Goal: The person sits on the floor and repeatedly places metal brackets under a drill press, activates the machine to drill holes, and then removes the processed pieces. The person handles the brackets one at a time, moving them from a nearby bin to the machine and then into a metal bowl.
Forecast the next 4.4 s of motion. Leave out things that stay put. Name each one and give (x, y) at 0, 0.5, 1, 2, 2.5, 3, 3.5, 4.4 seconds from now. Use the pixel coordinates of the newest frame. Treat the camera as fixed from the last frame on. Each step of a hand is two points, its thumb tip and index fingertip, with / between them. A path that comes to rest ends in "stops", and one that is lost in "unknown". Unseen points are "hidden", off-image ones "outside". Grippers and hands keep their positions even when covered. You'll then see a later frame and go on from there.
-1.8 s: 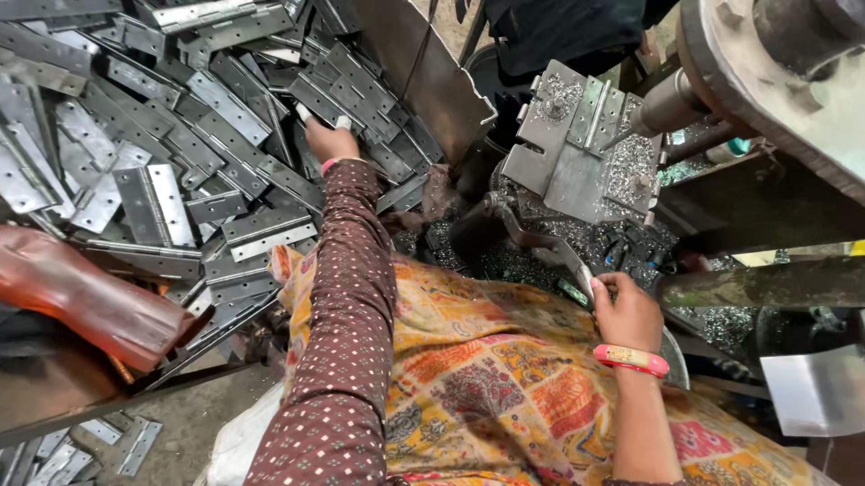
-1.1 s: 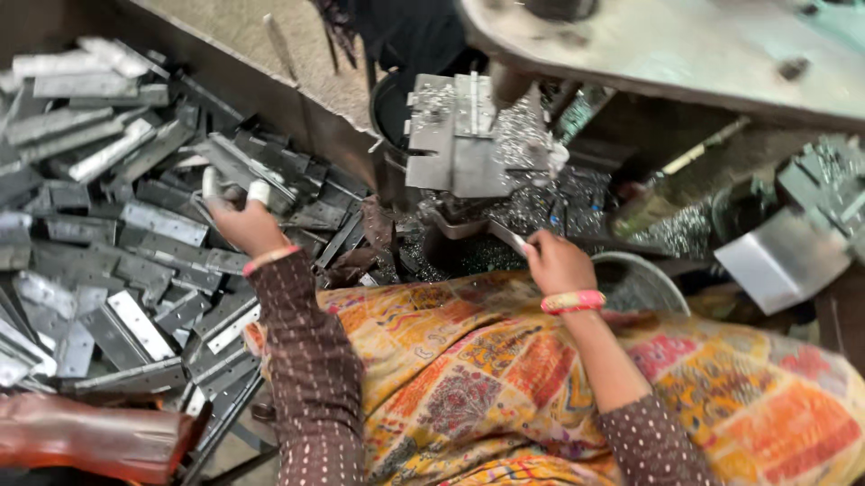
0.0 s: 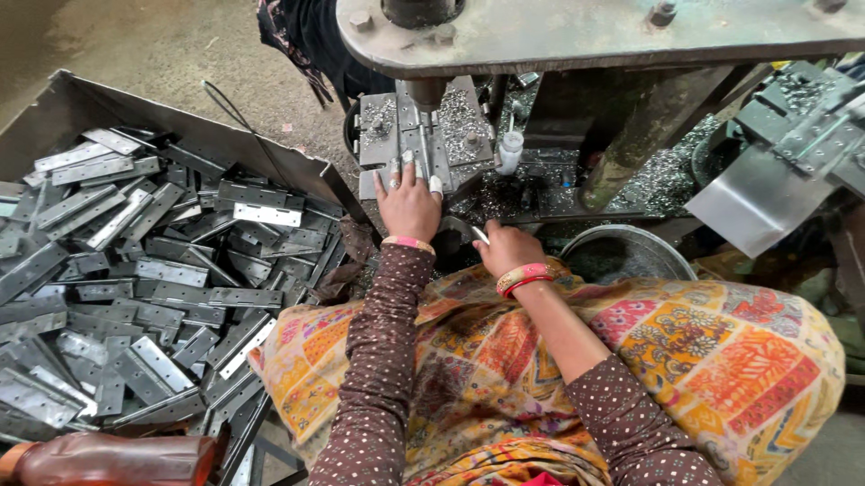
bent metal lever handle: (462, 223) (463, 245) (463, 241) (462, 238) (468, 249) (467, 224) (464, 227) (456, 229)
steel hinge bracket: (422, 153) (419, 154) (415, 136) (421, 132) (421, 121) (424, 164) (402, 159) (387, 167)
left hand: (434, 186)/(418, 184) (424, 196)/(414, 189) (421, 175)/(416, 177) (425, 172)/(421, 173) (421, 156)/(421, 163) (431, 202)/(425, 195) (410, 163)/(398, 157) (393, 190)/(372, 183)
right hand: (477, 243)/(493, 238) (484, 275)/(497, 272) (483, 271)/(498, 272) (481, 270)/(497, 270) (488, 274)/(501, 274) (487, 220)/(503, 220) (487, 215)/(498, 213) (479, 228)/(494, 230)

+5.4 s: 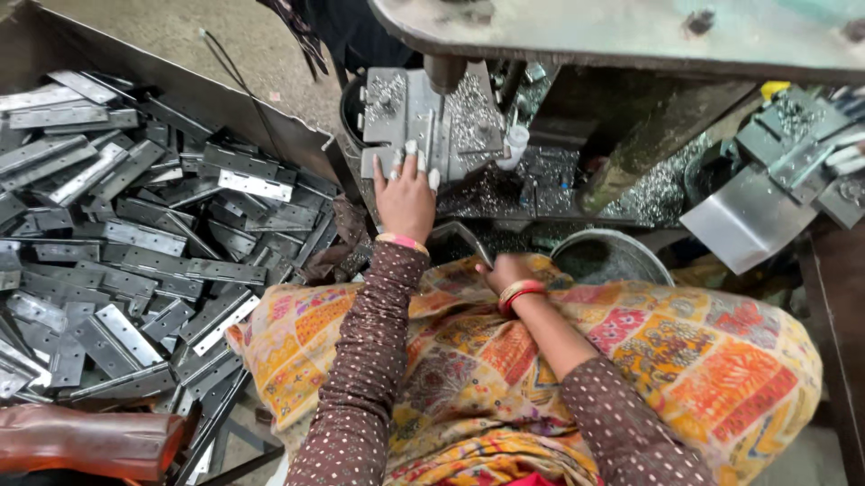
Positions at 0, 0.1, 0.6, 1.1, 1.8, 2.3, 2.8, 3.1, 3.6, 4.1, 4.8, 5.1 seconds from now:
bent metal lever handle: (462, 231) (465, 225) (463, 224) (467, 238) (463, 235) (467, 226) (469, 228) (455, 226) (441, 217) (457, 223) stops
steel hinge bracket: (428, 142) (430, 137) (423, 117) (435, 125) (433, 109) (431, 98) (418, 92) stops
steel hinge bracket: hidden hidden hidden hidden hidden hidden hidden (233, 178) (235, 175) (301, 207) (407, 190) (426, 155)
left hand: (425, 178)/(420, 173) (428, 175)/(424, 173) (431, 158)/(422, 155) (433, 164)/(423, 154) (436, 158)/(430, 164) (432, 146)/(426, 146) (407, 151)/(400, 141) (292, 195)/(250, 186) (251, 194)/(218, 183) (291, 212)/(268, 199) (400, 213)/(406, 204) (438, 189)/(420, 164)
right hand: (476, 263)/(496, 266) (479, 258)/(499, 257) (478, 259)/(499, 261) (482, 267)/(497, 263) (479, 266)/(494, 268) (480, 258)/(499, 254) (483, 260)/(506, 262) (486, 231)/(502, 226) (478, 225)/(493, 221) (484, 226)/(497, 224) (476, 225)/(491, 227) (476, 227)/(492, 227)

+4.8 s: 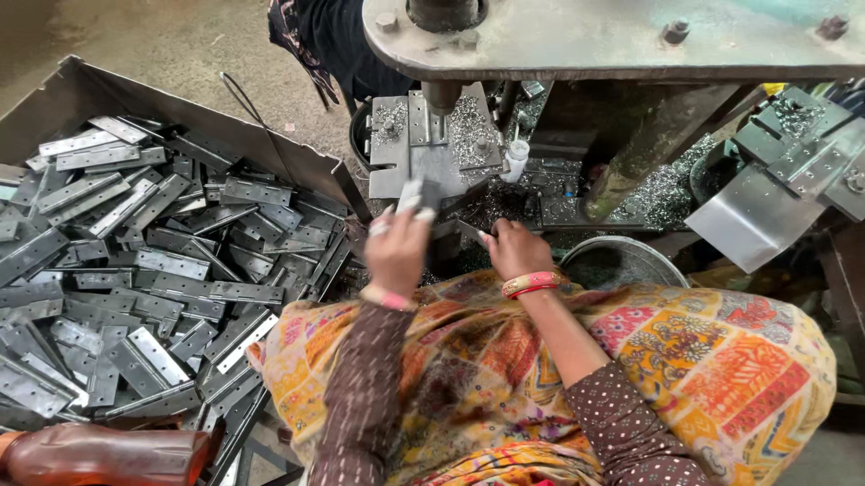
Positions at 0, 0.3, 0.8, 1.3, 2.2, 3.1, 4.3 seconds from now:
steel hinge bracket: (419, 200) (436, 168) (432, 145) (436, 147) (425, 126) (432, 132) (431, 111)
left hand: (413, 222)/(418, 213) (448, 199)/(431, 177) (434, 184)/(424, 173) (439, 180)/(428, 179) (436, 167)/(422, 158) (440, 170)/(427, 164) (432, 148)/(425, 149)
right hand: (485, 234)/(500, 235) (486, 236)/(501, 236) (484, 272)/(499, 277) (489, 270)/(508, 265) (485, 276)/(500, 275) stops

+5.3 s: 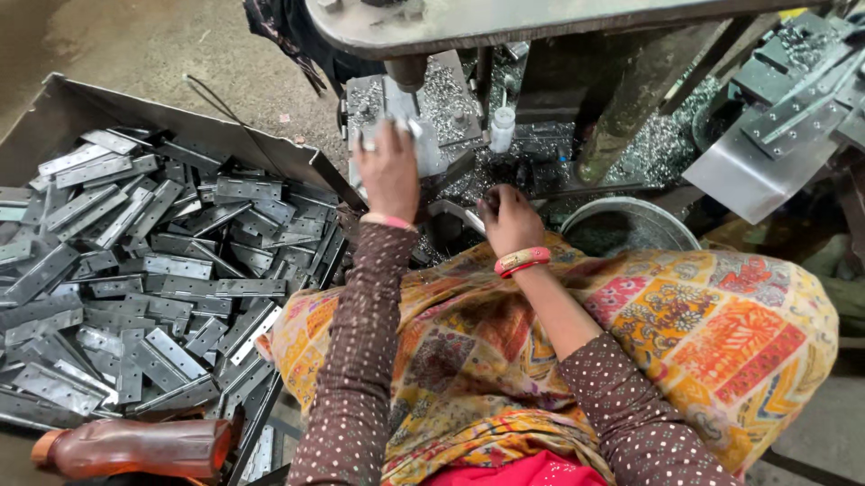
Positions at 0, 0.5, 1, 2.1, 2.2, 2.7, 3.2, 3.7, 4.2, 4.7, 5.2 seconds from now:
bent metal lever handle: (457, 211) (457, 206) (456, 217) (456, 212) (457, 222) (460, 212) (470, 216) (427, 212) (430, 210) (442, 210) (447, 207)
steel hinge bracket: (400, 139) (413, 147) (406, 124) (413, 103) (411, 105) (407, 96) (398, 94) stops
steel hinge bracket: hidden hidden hidden hidden hidden hidden hidden (221, 197) (227, 192) (258, 193) (406, 155)
left hand: (407, 143)/(403, 132) (424, 181)/(406, 172) (412, 171)/(403, 161) (420, 146)/(415, 141) (420, 144)/(415, 139) (411, 140)/(408, 145) (396, 153)/(389, 146) (258, 206)/(248, 193) (255, 188)/(257, 189) (274, 188)/(254, 171) (417, 176)/(403, 178)
right hand: (481, 204)/(495, 198) (477, 202)/(492, 200) (477, 251)/(494, 249) (476, 241)/(494, 237) (477, 250)/(493, 245) (478, 242)/(498, 238) (483, 249)/(509, 246) (462, 214)/(478, 206) stops

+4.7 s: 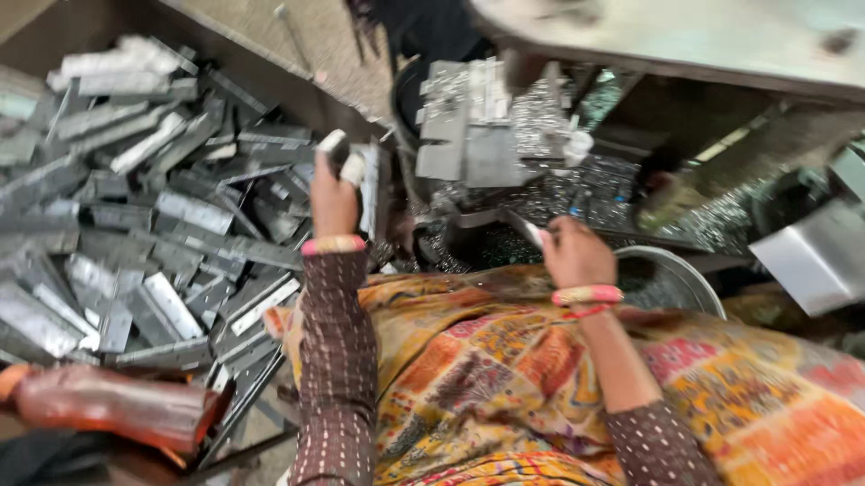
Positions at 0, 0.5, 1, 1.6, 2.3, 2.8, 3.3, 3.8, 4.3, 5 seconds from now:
steel hinge bracket: (343, 158) (502, 158) (499, 137) (496, 140) (504, 130) (500, 119) (504, 101) (510, 108) (510, 104) (508, 133)
left hand: (358, 155)/(341, 133) (502, 181)/(484, 179) (501, 168)/(485, 158) (496, 169)/(482, 152) (496, 167)/(490, 152) (493, 169)/(490, 148) (501, 154)/(495, 156) (499, 148)/(494, 154) (496, 144)/(492, 148) (495, 154)/(489, 148)
right hand: (544, 233)/(557, 230) (543, 232)/(558, 232) (532, 244)/(553, 244) (527, 262)/(546, 260) (528, 263)/(543, 267) (520, 280)/(532, 285) (527, 271)/(541, 276) (533, 272)/(548, 275) (527, 267)/(546, 274) (556, 214)/(570, 214)

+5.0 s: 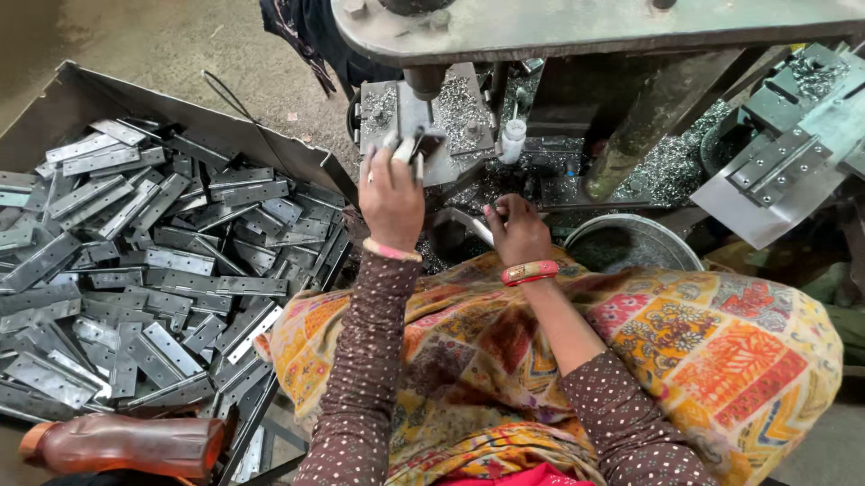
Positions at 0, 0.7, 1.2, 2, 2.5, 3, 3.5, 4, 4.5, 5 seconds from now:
bent metal lever handle: (465, 220) (464, 216) (464, 223) (468, 225) (464, 228) (462, 233) (467, 235) (468, 223) (440, 223) (447, 223)
steel hinge bracket: (415, 146) (420, 153) (429, 148) (425, 134) (421, 129) (422, 112) (423, 102) (431, 112) stops
left hand: (413, 167)/(407, 163) (427, 184)/(417, 174) (435, 180)/(421, 181) (427, 170)/(420, 169) (426, 175)/(416, 164) (429, 168)/(424, 170) (419, 149)/(416, 151) (324, 186)/(315, 176) (247, 201)/(250, 196) (269, 226)/(272, 218)
right hand: (487, 209)/(502, 207) (484, 212)/(500, 211) (476, 255)/(498, 249) (485, 260)/(503, 257) (479, 257)/(496, 257) (481, 271)/(496, 271) (485, 265)/(500, 266) (494, 246)/(512, 235) (478, 231)/(491, 229) (481, 231)/(493, 231)

